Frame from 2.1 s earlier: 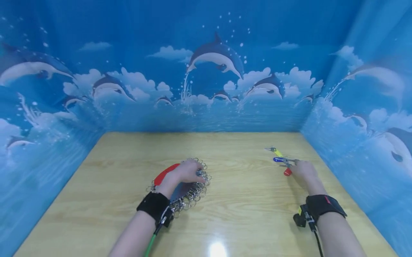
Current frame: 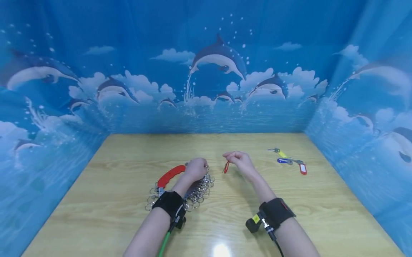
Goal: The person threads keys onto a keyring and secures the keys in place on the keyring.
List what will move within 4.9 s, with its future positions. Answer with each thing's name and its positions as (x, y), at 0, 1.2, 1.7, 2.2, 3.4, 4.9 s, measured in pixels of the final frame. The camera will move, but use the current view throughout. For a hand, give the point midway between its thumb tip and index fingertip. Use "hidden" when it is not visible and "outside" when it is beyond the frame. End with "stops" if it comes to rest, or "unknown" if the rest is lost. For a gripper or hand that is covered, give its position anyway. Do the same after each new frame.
key with red tag: (227, 166) (236, 172) (233, 171) (234, 173) (232, 175) (221, 178)
left hand: (204, 169) (202, 174) (197, 173) (194, 169) (206, 170) (206, 175)
right hand: (226, 159) (228, 163) (226, 163) (227, 165) (224, 168) (213, 170)

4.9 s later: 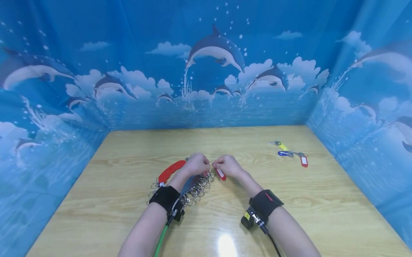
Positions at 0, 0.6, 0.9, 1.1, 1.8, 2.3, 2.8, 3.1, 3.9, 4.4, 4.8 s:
key with red tag: (220, 173) (217, 172) (217, 172) (216, 172) stops

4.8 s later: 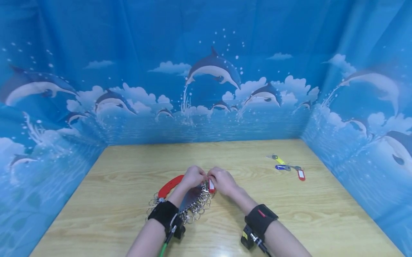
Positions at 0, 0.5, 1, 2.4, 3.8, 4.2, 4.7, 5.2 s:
key with red tag: (212, 186) (212, 185) (214, 185) (210, 184) (216, 186) (218, 185) (219, 179) (222, 183)
left hand: (206, 179) (207, 179) (207, 181) (203, 178) (207, 181) (207, 177) (211, 193) (211, 194)
right hand: (208, 176) (209, 176) (210, 177) (208, 175) (210, 177) (214, 175) (219, 175) (228, 173)

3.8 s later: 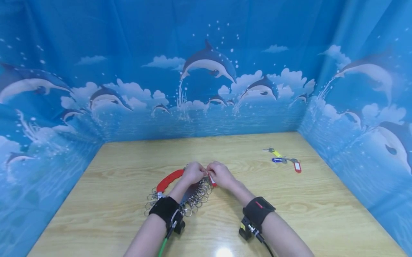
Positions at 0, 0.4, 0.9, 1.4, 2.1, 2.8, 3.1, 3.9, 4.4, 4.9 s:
key with yellow tag: (275, 152) (275, 152) (275, 152) (275, 152) (275, 152) (275, 152) (272, 152) (267, 151) (266, 153) (263, 158)
key with blue tag: (278, 160) (278, 160) (278, 160) (278, 160) (278, 160) (278, 160) hidden hidden hidden (289, 167)
left hand: (204, 175) (204, 172) (208, 187) (208, 189) (207, 187) (203, 184) stops
right hand: (207, 171) (211, 170) (216, 170) (225, 167) (239, 163) (257, 155) (266, 148) (269, 151) (267, 155) (267, 158)

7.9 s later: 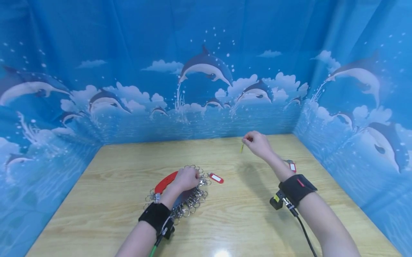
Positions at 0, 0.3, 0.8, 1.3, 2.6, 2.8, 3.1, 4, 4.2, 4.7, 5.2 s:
key with yellow tag: (243, 146) (239, 149) (231, 155) (222, 167) (219, 176) (219, 176) (218, 177) (219, 176) (220, 177) (219, 177) (217, 179)
right hand: (242, 140) (239, 142) (230, 150) (220, 163) (217, 172) (217, 172) (216, 172) (217, 172) (217, 172) (218, 172) (216, 176)

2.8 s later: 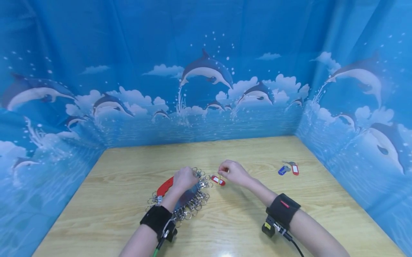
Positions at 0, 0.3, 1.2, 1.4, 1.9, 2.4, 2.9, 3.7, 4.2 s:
key with yellow tag: (220, 178) (219, 179) (221, 178) (221, 179) (221, 179) (218, 181) (218, 182) (220, 183) (215, 185)
left hand: (191, 181) (193, 181) (196, 181) (196, 182) (196, 183) (197, 183) (197, 182) (202, 184) (201, 183)
right hand: (218, 174) (217, 174) (218, 174) (218, 174) (219, 174) (217, 177) (216, 177) (218, 180) (212, 180)

